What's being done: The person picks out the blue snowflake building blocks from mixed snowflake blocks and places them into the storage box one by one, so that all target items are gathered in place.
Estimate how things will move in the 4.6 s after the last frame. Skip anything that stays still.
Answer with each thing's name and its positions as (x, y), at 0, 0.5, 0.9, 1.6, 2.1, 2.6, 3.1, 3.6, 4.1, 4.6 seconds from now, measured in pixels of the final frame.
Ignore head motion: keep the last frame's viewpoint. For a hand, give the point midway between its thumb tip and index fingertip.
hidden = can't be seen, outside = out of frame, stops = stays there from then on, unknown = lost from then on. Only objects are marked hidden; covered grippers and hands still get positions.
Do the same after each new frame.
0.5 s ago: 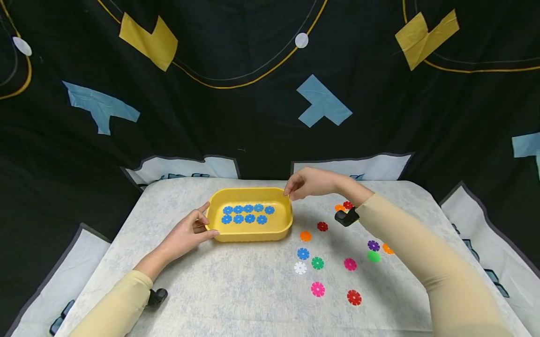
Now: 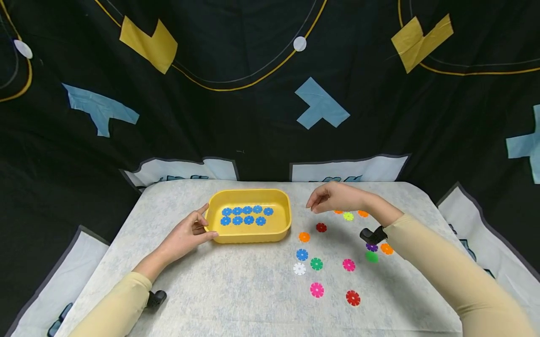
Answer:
blue snowflake block: (302, 255) (302, 255) (302, 255) (302, 254) (302, 254) (303, 253) (303, 252) (308, 247) (310, 219) (292, 198)
right hand: (304, 210) (305, 237) (298, 247) (294, 253) (295, 253) (295, 252) (296, 252) (300, 244) (301, 213) (284, 194)

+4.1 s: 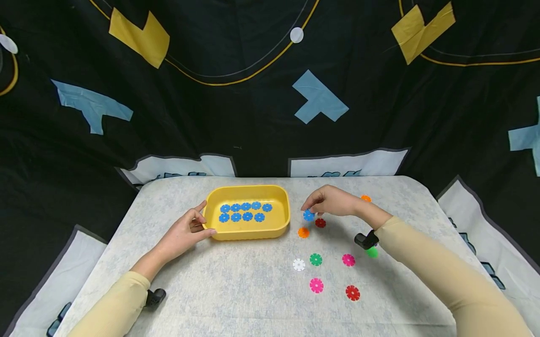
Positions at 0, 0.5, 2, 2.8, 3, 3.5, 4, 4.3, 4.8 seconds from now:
blue snowflake block: (309, 215) (290, 195) (257, 201) (266, 214) (269, 215) (272, 217) stops
right hand: (299, 210) (282, 191) (250, 197) (259, 210) (261, 210) (263, 212) (263, 212) (264, 212) (263, 206)

